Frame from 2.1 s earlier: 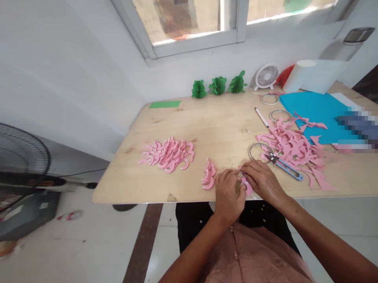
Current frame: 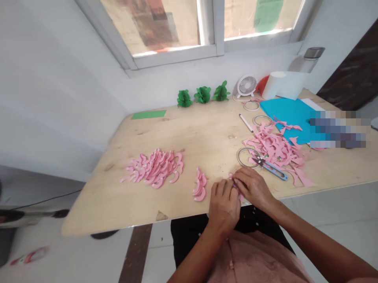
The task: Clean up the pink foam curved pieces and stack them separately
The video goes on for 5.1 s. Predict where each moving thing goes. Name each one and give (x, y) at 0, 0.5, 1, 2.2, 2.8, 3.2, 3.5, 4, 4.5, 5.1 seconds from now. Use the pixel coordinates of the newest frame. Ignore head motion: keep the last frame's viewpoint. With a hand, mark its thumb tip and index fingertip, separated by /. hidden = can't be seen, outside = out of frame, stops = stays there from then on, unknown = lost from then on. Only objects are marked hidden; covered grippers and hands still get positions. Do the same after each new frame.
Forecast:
right hand: (235, 179)/(232, 183) (236, 179)/(232, 182) (236, 178)/(232, 180) (231, 173)/(234, 174) (231, 172)/(234, 174) (231, 173)/(234, 175) (231, 171)/(235, 175) (230, 174)/(233, 176) (232, 174)/(233, 175) (236, 161)/(237, 164)

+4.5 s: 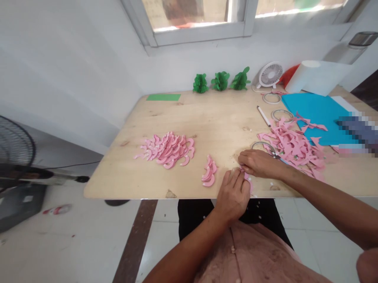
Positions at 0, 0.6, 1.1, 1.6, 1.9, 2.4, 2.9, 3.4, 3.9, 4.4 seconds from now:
right hand: (243, 167)/(243, 167) (250, 154)/(250, 157) (251, 161)/(248, 161) (247, 170)/(242, 169) (249, 173)/(240, 169) (250, 172)/(241, 167) (260, 172)/(252, 165) (256, 174)/(247, 164) (256, 177)/(247, 167) (255, 180)/(246, 168)

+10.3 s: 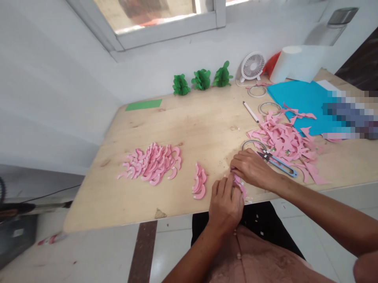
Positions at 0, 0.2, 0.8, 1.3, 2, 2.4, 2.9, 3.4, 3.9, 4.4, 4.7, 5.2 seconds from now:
right hand: (233, 170)/(235, 172) (232, 169)/(236, 171) (233, 169)/(237, 172) (233, 170)/(235, 172) (234, 168)/(236, 171) (232, 169)/(235, 170) (232, 170)/(235, 172) (246, 163)/(250, 169) (257, 174)/(257, 178) (265, 191)/(264, 193) stops

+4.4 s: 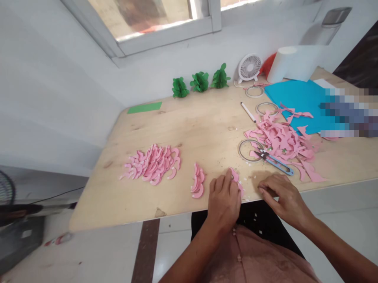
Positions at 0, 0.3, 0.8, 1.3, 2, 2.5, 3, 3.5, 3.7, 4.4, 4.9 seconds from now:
pink curved foam piece: (236, 179) (237, 180) (238, 182) (237, 184) (232, 183) (230, 186) (228, 188) (225, 186) (223, 187) (216, 194) (217, 197)
left hand: (237, 191)/(237, 189) (236, 191)/(237, 189) (237, 190)/(237, 185) (232, 199)/(237, 195) (232, 197)/(233, 194) (234, 202)/(231, 200) (233, 207)/(231, 205) (226, 203)/(224, 191) (228, 207)/(219, 183) (221, 189)/(218, 185) (220, 196)/(216, 179)
right hand: (261, 189)/(260, 191) (262, 190)/(261, 193) (261, 189)/(260, 192) (270, 190)/(265, 193) (246, 189)/(242, 184) (232, 181)/(229, 173) (228, 180)/(226, 178) (230, 179)/(226, 174) (228, 183)/(222, 179) (222, 191)/(212, 185) (224, 188)/(215, 182)

